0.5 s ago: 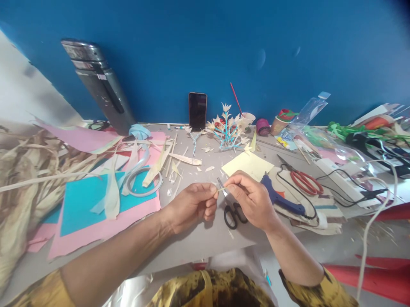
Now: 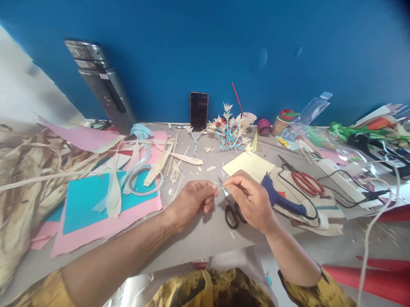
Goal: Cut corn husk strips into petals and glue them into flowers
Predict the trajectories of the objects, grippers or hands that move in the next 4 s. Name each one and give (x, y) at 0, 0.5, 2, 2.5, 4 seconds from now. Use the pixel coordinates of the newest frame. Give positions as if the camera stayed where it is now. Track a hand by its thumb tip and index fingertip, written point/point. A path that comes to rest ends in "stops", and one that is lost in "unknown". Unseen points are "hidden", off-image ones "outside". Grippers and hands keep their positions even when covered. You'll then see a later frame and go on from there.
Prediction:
right hand: (232, 185)/(226, 188) (230, 185)/(230, 196) (229, 189)/(228, 196) (229, 189)/(228, 196) (214, 186)/(217, 190)

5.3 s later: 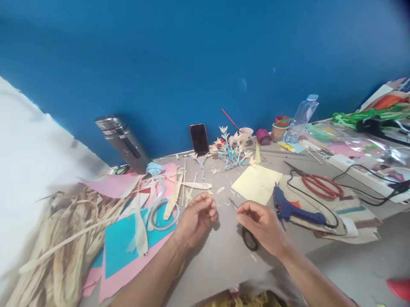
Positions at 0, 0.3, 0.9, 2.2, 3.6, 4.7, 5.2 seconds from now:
thin corn husk strip: (210, 196) (194, 183) (192, 184) (191, 185) hidden hidden hidden
small corn husk petal: hidden hidden hidden hidden (218, 199) (217, 205) (218, 190)
left hand: (212, 199)/(208, 202) (195, 187)/(192, 190) (198, 190)/(195, 193) (201, 192)/(198, 193) (212, 201)/(213, 202) (215, 200)/(213, 208) (211, 200)/(206, 203)
right hand: (237, 215)/(238, 219) (238, 212)/(239, 217) (235, 203)/(236, 209) (219, 177)/(214, 175) (223, 205)/(219, 183) (224, 207)/(216, 193) (226, 187)/(222, 187)

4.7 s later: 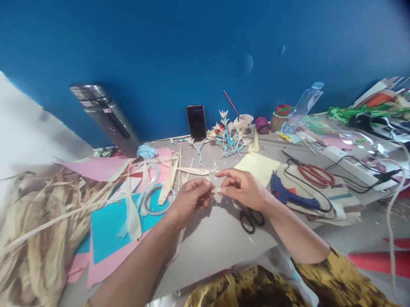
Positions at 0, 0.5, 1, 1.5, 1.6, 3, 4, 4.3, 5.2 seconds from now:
small corn husk petal: (217, 189) (216, 175) (213, 176) (214, 172) (212, 173) (205, 175) (210, 174) (213, 169) (208, 175)
left hand: (215, 184)/(212, 193) (211, 184)/(204, 188) (207, 179)/(201, 183) (209, 177)/(206, 181) (209, 177)/(206, 182) (202, 176)/(197, 178) (210, 181)/(207, 187) (208, 182)/(204, 186) (203, 178)/(204, 182)
right hand: (223, 192)/(214, 179) (224, 173)/(219, 173) (221, 179)/(215, 178) (213, 178)/(219, 180) (212, 177)/(217, 181) (206, 180)/(210, 183) (208, 176)/(212, 179) (213, 170)/(216, 172) (209, 176)/(214, 178)

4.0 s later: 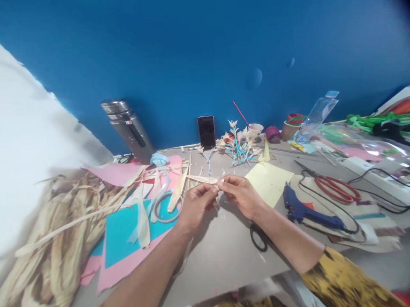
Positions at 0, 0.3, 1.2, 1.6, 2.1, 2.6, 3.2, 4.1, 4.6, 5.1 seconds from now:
right hand: (218, 185)/(221, 188) (223, 179)/(225, 181) (219, 185)/(223, 187) (220, 185)/(221, 185) (216, 185)/(220, 191) (216, 186)/(220, 190) (219, 182)/(224, 186) (221, 183)/(226, 185) (220, 189)/(220, 190) (225, 179)/(228, 183)

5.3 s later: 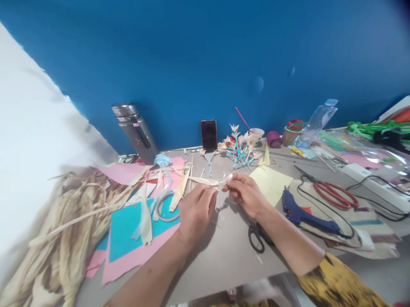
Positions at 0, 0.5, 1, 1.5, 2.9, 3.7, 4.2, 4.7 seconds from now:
black-handled scissors: (255, 233) (255, 233) (255, 233) (255, 233) (258, 232) (263, 245) (255, 243) (252, 244)
small corn husk petal: (225, 182) (221, 187) (222, 190) (224, 190) (217, 187) (232, 210) (231, 206) (229, 206)
left hand: (216, 196)/(219, 196) (217, 194)/(218, 192) (223, 195)/(217, 201) (223, 196)/(218, 200) (217, 192)/(210, 190) (232, 209)/(226, 204) (230, 205)/(222, 203) (230, 206)/(222, 203)
right hand: (226, 182)/(230, 184) (224, 187)/(228, 190) (223, 190)/(228, 191) (231, 183)/(236, 183) (263, 242)/(271, 243) (265, 252)/(263, 267) (256, 254)/(259, 263) (251, 255)/(257, 266)

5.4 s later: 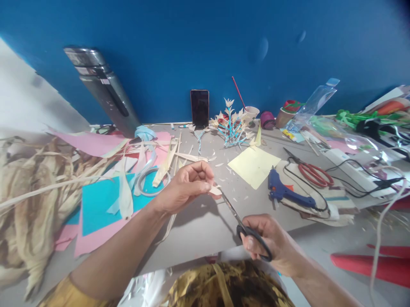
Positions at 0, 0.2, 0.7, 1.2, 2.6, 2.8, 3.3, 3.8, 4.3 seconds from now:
black-handled scissors: (241, 224) (243, 226) (243, 229) (243, 230) (247, 169) (243, 166) (241, 168) (247, 162) (241, 162)
small corn husk petal: (215, 191) (215, 193) (216, 198) (217, 200) (219, 175) (222, 177) (224, 184) (221, 177) (223, 180)
left hand: (216, 188)/(212, 179) (215, 189)/(212, 179) (217, 197)/(214, 184) (218, 198)/(216, 184) (219, 177)/(211, 174) (220, 179)/(214, 175) (226, 185)/(219, 191) (221, 180)/(216, 185) (222, 183)/(217, 186)
right hand: (243, 241)/(247, 250) (246, 245)/(249, 253) (249, 248)/(248, 254) (248, 247)/(248, 255) (228, 181)/(231, 180) (224, 178)/(229, 175) (224, 182)/(227, 178) (232, 176)/(230, 175) (227, 177)/(226, 177)

